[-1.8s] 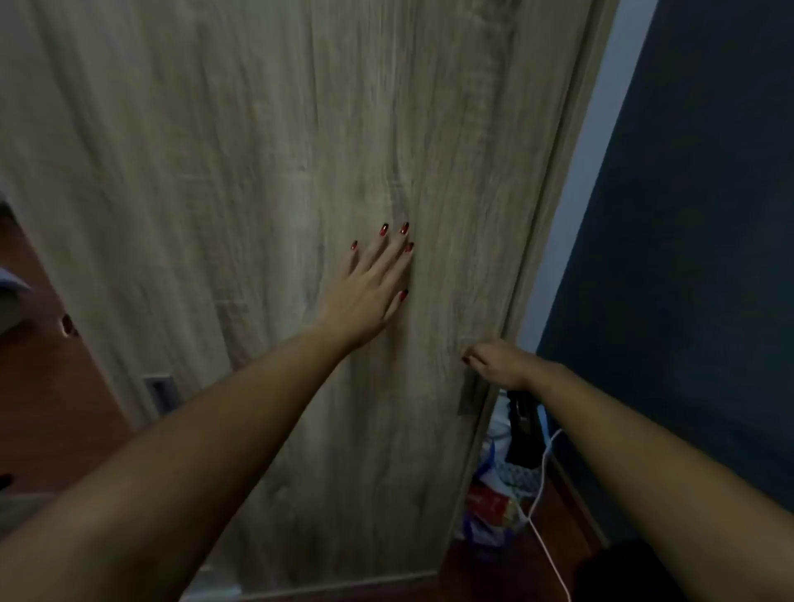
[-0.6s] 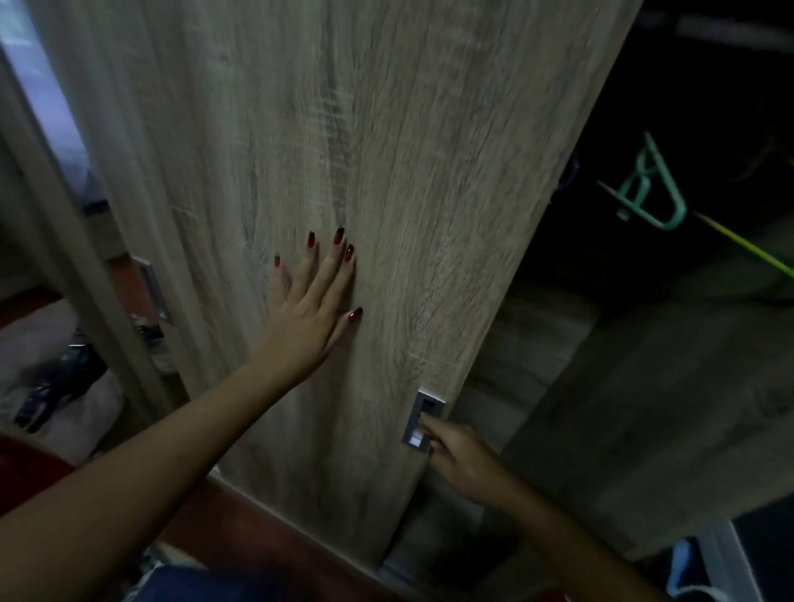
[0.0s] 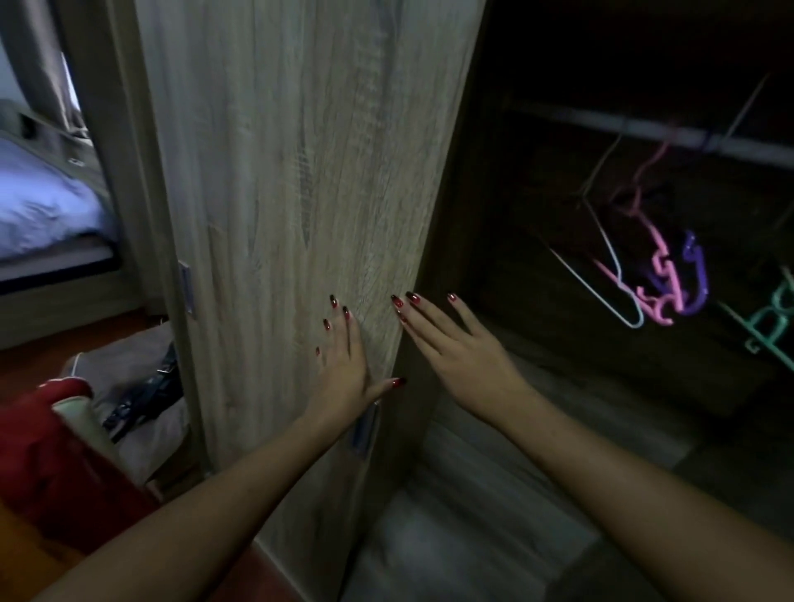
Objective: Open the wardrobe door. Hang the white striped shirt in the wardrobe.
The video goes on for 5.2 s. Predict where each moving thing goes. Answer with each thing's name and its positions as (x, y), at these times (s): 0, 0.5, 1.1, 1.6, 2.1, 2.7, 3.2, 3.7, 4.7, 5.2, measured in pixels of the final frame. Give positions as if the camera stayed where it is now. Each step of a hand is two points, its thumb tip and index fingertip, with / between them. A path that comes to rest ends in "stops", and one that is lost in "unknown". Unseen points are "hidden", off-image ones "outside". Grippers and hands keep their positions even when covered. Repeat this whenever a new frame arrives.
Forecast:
wooden sliding wardrobe door: (295, 236) (278, 229) (276, 235) (264, 137) stops
white striped polo shirt: hidden hidden outside outside outside outside outside (308, 467) (419, 400) (417, 417)
white wire hanger: (598, 254) (598, 254) (598, 254) (598, 254) (598, 254) (598, 254) (598, 254) (598, 254) (581, 251) (578, 305)
left hand: (402, 380)/(351, 312) (374, 356)/(326, 296) (350, 363)/(310, 309) outside outside outside unknown
right hand: (441, 357)/(406, 311) (407, 333)/(372, 292) (390, 349)/(366, 301) (122, 422)/(118, 401) outside outside outside (433, 292)/(412, 290) (586, 257)/(608, 237) (588, 284)/(592, 275)

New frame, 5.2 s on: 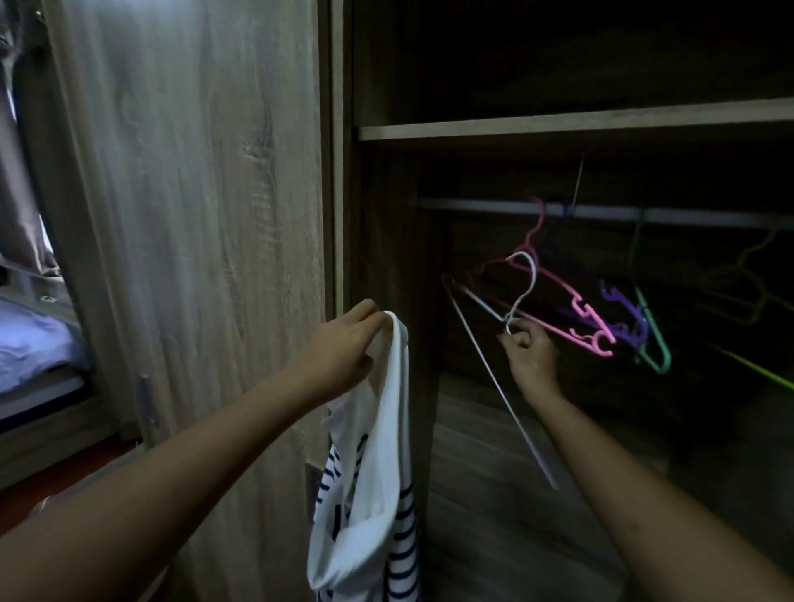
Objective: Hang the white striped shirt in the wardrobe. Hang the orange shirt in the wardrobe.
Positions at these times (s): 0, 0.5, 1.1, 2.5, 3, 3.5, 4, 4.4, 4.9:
white striped polo shirt: (370, 484) (406, 484) (446, 512) (495, 511) (471, 395) (429, 406) (396, 436) stops
white wire hanger: (502, 354) (501, 322) (517, 385) (458, 337) (459, 249) (446, 258) hidden hidden hidden
left hand: (372, 350)/(391, 315) (406, 366)/(424, 330) (351, 351)/(384, 333) (395, 339)/(400, 352) (413, 286)/(425, 281) (382, 288)/(391, 281) (317, 295)/(335, 295) outside outside
right hand: (502, 335)/(504, 326) (537, 300)/(532, 311) (525, 387)/(524, 403) (532, 369)/(525, 373) (470, 259)/(471, 273) (437, 283)/(435, 286) (370, 256)/(368, 251) (44, 402)/(46, 405) outside

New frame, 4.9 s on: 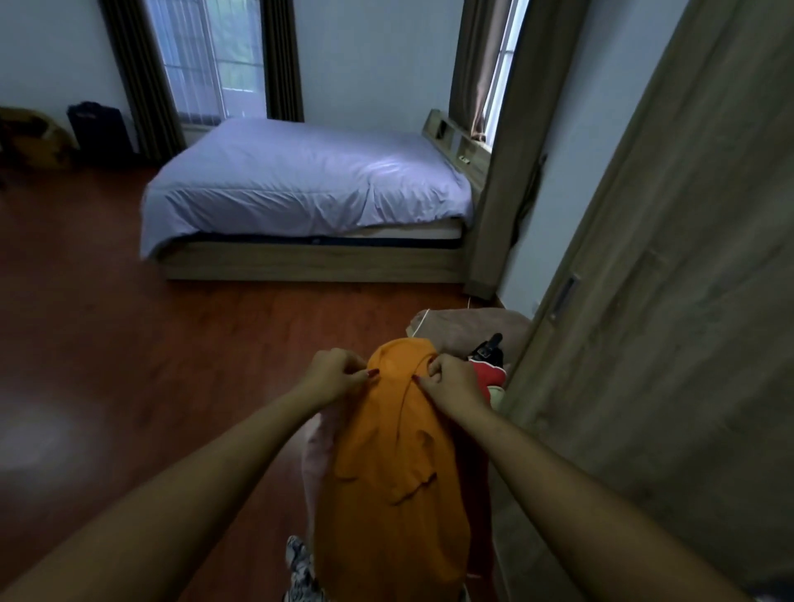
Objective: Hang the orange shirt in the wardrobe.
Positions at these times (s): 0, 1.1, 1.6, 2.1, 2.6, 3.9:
orange T-shirt: (395, 472) (531, 520) outside hidden hidden hidden
left hand: (371, 372)/(368, 369) (493, 430)/(515, 403) outside outside outside unknown
right hand: (423, 372)/(428, 382) (593, 372)/(568, 373) outside unknown

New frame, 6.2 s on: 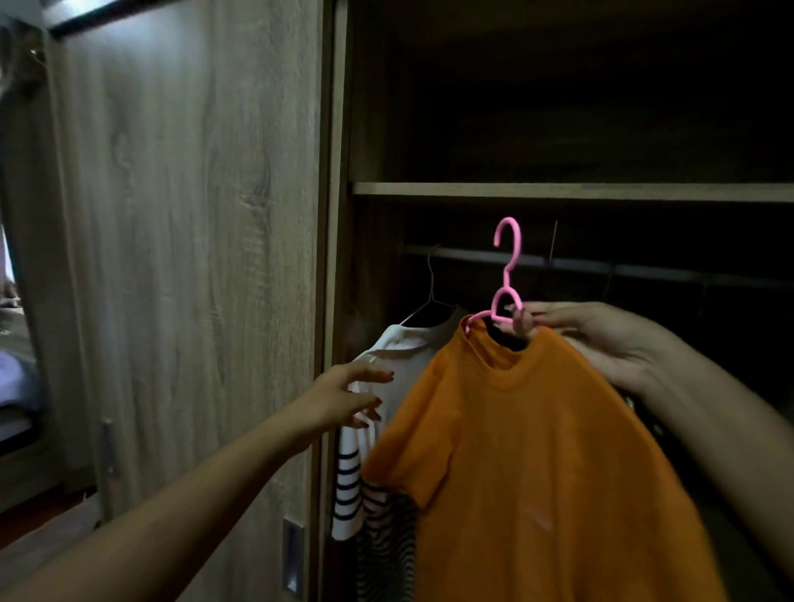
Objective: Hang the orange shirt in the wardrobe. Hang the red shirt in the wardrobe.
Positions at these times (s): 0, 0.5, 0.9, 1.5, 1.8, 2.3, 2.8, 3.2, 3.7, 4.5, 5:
orange T-shirt: (533, 484) (457, 464) (464, 469) hidden hidden hidden hidden hidden (448, 445) stops
red polo shirt: hidden outside outside outside outside outside outside outside outside (386, 511) (384, 508)
pink plastic hanger: (502, 310) (484, 277) (473, 285) hidden hidden hidden hidden hidden hidden (475, 299) (475, 299)
purple plastic hanger: (515, 342) (515, 342) (515, 342) hidden hidden hidden hidden hidden hidden (491, 351) (538, 327)
left hand: (375, 400)/(394, 375) (315, 394)/(335, 380) (277, 407)/(296, 391) outside outside outside outside outside outside (385, 387)/(395, 379) (374, 393)/(405, 390)
right hand: (519, 309)/(502, 306) (482, 296)/(479, 285) (450, 316)/(449, 308) (67, 472)/(43, 471) outside outside outside outside (26, 423)/outside (488, 321)/(488, 310) (533, 339)/(552, 329)

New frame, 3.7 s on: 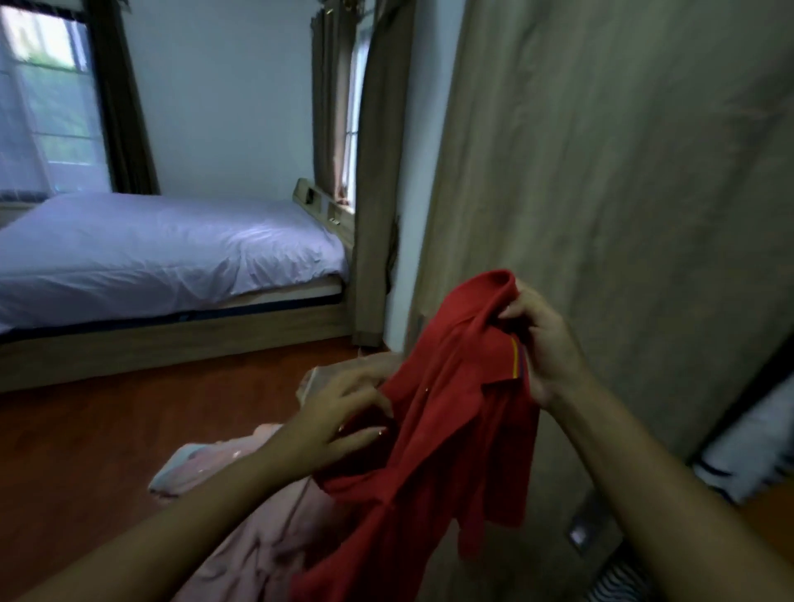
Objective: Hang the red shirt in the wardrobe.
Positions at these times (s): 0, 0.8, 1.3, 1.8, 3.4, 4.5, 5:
red polo shirt: (434, 434) outside outside outside outside outside outside
left hand: (385, 428)/(392, 419) outside outside outside outside outside outside
right hand: (494, 318)/(479, 296) outside outside outside outside outside unknown

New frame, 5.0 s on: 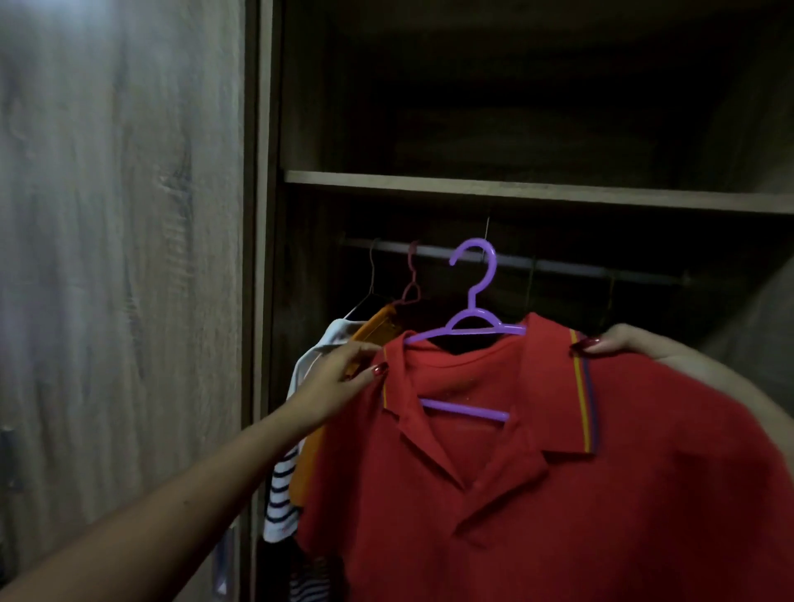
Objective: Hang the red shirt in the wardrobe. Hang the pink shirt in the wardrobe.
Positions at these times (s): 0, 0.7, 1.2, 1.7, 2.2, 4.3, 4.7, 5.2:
red polo shirt: (521, 496) (436, 443) (464, 446) stops
pink polo shirt: hidden hidden outside outside outside (327, 519) (359, 513) (372, 516)
purple plastic hanger: (471, 338) (454, 275) hidden hidden hidden (456, 276) stops
teal plastic hanger: (506, 366) (506, 366) (506, 366) (506, 366) (506, 366) (506, 366) (506, 366) (563, 371)
left hand: (387, 370)/(385, 356) (342, 363)/(351, 348) (230, 372)/(243, 356) outside outside (244, 397)/(285, 354) (339, 395)/(366, 349) (354, 409)/(379, 365)

